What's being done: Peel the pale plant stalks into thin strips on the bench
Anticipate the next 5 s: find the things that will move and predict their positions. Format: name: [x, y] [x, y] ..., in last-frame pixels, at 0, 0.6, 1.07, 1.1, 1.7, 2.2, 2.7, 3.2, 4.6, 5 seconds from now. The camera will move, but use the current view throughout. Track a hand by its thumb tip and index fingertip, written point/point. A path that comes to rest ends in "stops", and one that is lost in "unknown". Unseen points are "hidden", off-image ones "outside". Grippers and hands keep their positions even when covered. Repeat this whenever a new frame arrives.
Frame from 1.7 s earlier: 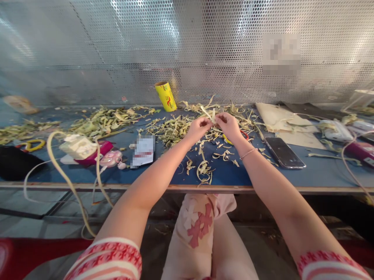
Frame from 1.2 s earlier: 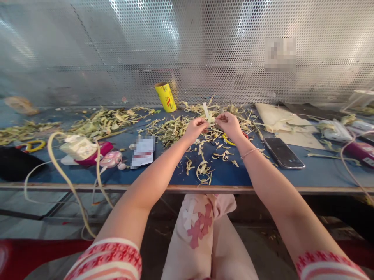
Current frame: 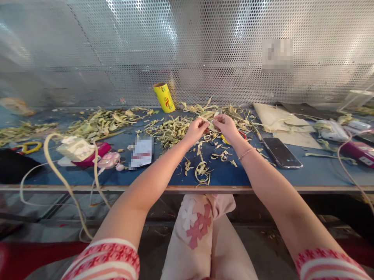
right hand: [212, 121]/[214, 119] [212, 125]/[213, 125] [214, 117]/[217, 120] [214, 117]/[217, 119] [212, 126]/[202, 118] [207, 124]/[203, 120] [206, 125]/[211, 127] [213, 120]/[214, 119] [211, 122]/[216, 124] [208, 122]/[215, 124]

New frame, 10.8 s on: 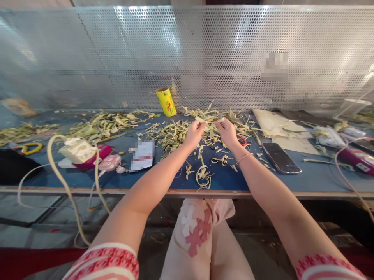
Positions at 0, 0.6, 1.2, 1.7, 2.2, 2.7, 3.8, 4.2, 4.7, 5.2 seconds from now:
left hand: [209, 120]/[204, 127] [208, 120]/[204, 127] [211, 124]/[212, 125] [214, 128]/[214, 130] [216, 129]/[213, 132] [216, 134]/[212, 136] [214, 130]/[210, 132] [207, 123]/[204, 125] [213, 130]/[211, 130] [210, 127]/[208, 129]
right hand: [215, 122]/[216, 126] [216, 122]/[217, 125] [218, 121]/[221, 127] [216, 124]/[220, 130] [213, 125]/[219, 131] [213, 123]/[217, 127] [215, 122]/[216, 124] [212, 132]/[206, 130] [211, 126]/[209, 127] [212, 126]/[212, 125]

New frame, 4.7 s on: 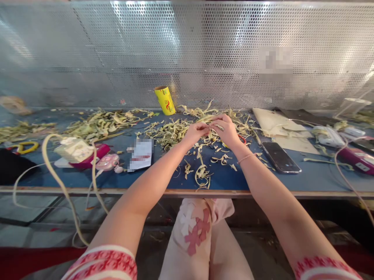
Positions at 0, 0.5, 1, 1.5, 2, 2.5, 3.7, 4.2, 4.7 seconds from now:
right hand: [211, 125]/[209, 126] [212, 126]/[211, 124] [213, 125]/[216, 121] [210, 127]/[209, 127] [209, 128]/[209, 127] [210, 123]/[211, 126] [211, 121]/[210, 126] [209, 128]/[211, 127] [211, 126]/[215, 124]

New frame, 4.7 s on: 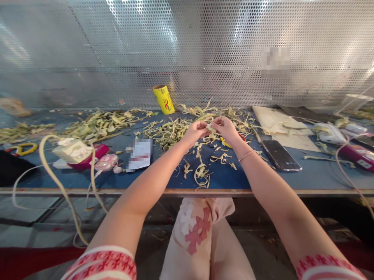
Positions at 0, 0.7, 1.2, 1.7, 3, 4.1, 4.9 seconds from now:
left hand: [210, 130]/[207, 126] [209, 126]/[206, 123] [209, 124]/[208, 126] [207, 122]/[204, 124] [204, 119]/[201, 123] stops
right hand: [210, 124]/[214, 122] [212, 124]/[213, 123] [209, 124]/[213, 120] [213, 117]/[214, 118] [206, 123]/[209, 124] [212, 119]/[213, 123] [208, 122]/[208, 126]

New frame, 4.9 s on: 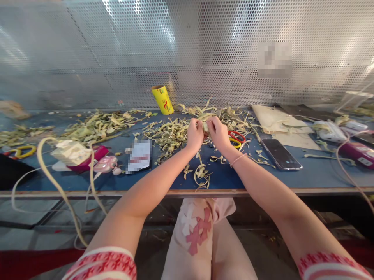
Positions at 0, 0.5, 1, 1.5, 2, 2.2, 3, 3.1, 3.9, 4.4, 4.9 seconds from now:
pale plant stalk: [205, 124] [204, 125] [210, 125] [211, 122] [214, 123] [211, 123] [209, 126] [208, 125] [205, 124] [205, 124] [209, 122]
left hand: [203, 120]/[201, 124] [205, 118]/[201, 126] [212, 121]/[204, 128] [206, 113]/[199, 125] [211, 119]/[204, 126] [203, 114]/[198, 124] [206, 116]/[203, 125] [203, 115]/[203, 125] [207, 119]/[204, 126] [203, 116]/[199, 124] [208, 117]/[206, 121]
right hand: [207, 122]/[207, 126] [206, 123]/[206, 127] [213, 118]/[213, 121] [216, 115]/[216, 119] [218, 113]/[219, 117] [217, 114]/[218, 117] [208, 116]/[211, 125] [208, 117]/[212, 124] [205, 122]/[207, 127] [205, 122]/[208, 126] [213, 117]/[216, 123]

